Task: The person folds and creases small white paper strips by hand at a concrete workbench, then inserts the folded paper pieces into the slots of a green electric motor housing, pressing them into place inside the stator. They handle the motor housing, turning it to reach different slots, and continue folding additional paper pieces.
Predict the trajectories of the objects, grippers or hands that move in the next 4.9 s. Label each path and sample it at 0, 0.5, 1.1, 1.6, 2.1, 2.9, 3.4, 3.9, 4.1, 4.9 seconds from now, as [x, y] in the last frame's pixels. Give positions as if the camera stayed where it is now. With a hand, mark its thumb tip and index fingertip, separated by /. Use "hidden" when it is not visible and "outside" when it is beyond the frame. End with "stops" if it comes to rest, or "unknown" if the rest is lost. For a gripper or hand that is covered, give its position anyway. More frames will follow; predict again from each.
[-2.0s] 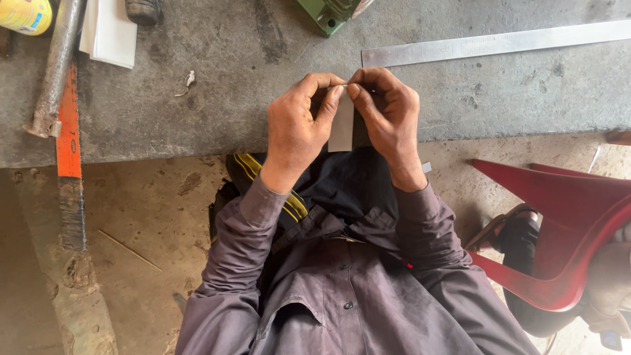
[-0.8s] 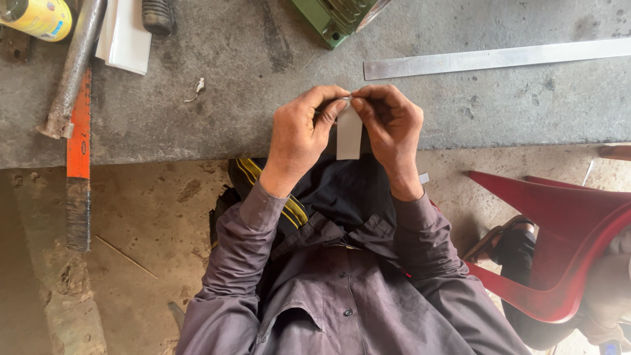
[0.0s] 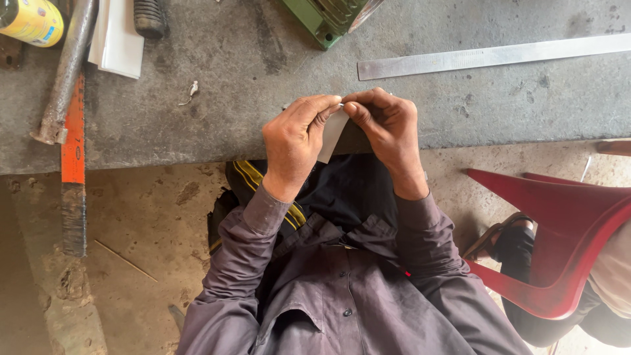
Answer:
small white paper strip: [332, 134] [328, 136] [324, 132] [324, 135] [324, 139] [318, 132] [335, 119] [338, 88] [350, 87] [339, 114]
left hand: [334, 106]/[334, 97] [337, 107]/[334, 95] [329, 102]/[326, 95] [334, 109]/[330, 97] [331, 108]/[327, 105] [318, 102]/[320, 103] [298, 116]/[301, 104] [333, 93]/[329, 85] [314, 109]/[321, 97] [323, 90]/[326, 78]
right hand: [348, 107]/[346, 102] [341, 108]/[348, 101] [341, 106]/[343, 98] [337, 109]/[344, 101] [337, 114]/[342, 107] [334, 111]/[339, 104] [352, 106]/[358, 91] [358, 85]/[359, 68] [375, 81]/[373, 68] [349, 99]/[343, 87]

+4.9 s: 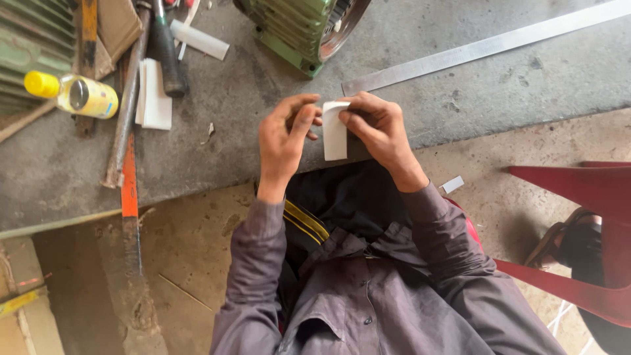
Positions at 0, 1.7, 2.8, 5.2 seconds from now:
small white paper strip: [335, 130] [346, 116] hidden [310, 155]
left hand: [311, 111]/[316, 101] [324, 113]/[334, 90] unknown
right hand: [342, 115]/[334, 106] [364, 96]/[351, 84] unknown

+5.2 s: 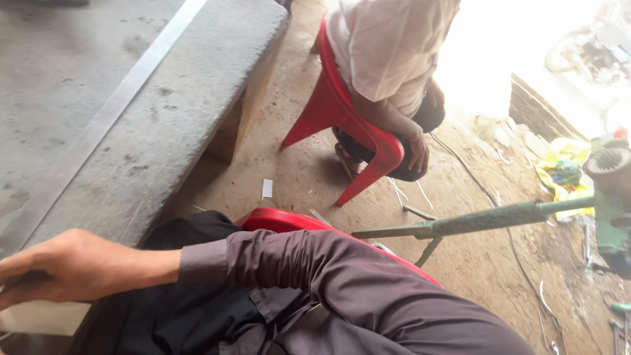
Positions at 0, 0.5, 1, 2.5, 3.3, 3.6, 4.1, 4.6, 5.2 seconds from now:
small white paper strip: [43, 319] [59, 275] [60, 266] [56, 289] [116, 278] [105, 280] [94, 274] [93, 283] [86, 274]
right hand: [15, 306]/[2, 289] [27, 258]/[9, 242] [28, 252]/[20, 247] [6, 273]/outside [62, 272]/[45, 261] [47, 267]/[38, 256] [39, 256]/[36, 249] [51, 262]/[32, 256] [52, 239]/[33, 241]

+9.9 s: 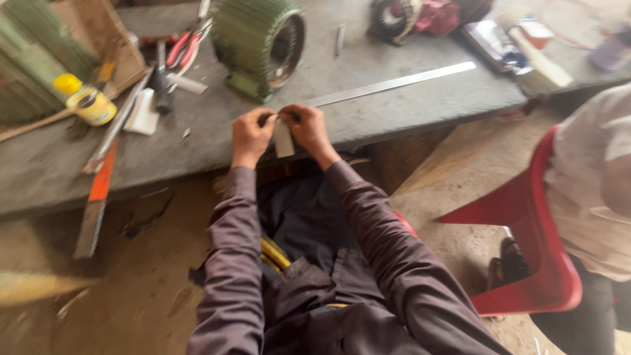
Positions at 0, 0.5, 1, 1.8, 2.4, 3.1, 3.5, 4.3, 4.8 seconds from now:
left hand: [277, 110]/[276, 109] [275, 111]/[273, 111] [277, 110]/[276, 110] [277, 111]/[276, 110] [275, 111]/[275, 112] [270, 120]/[268, 118] [271, 124]/[270, 122] [271, 125]/[271, 122] [278, 111]/[276, 112]
right hand: [278, 111]/[279, 106] [277, 115]/[278, 112] [282, 113]/[282, 110] [283, 111]/[280, 108] [278, 111]/[277, 110] [299, 93]/[284, 99] [276, 117]/[274, 112] stops

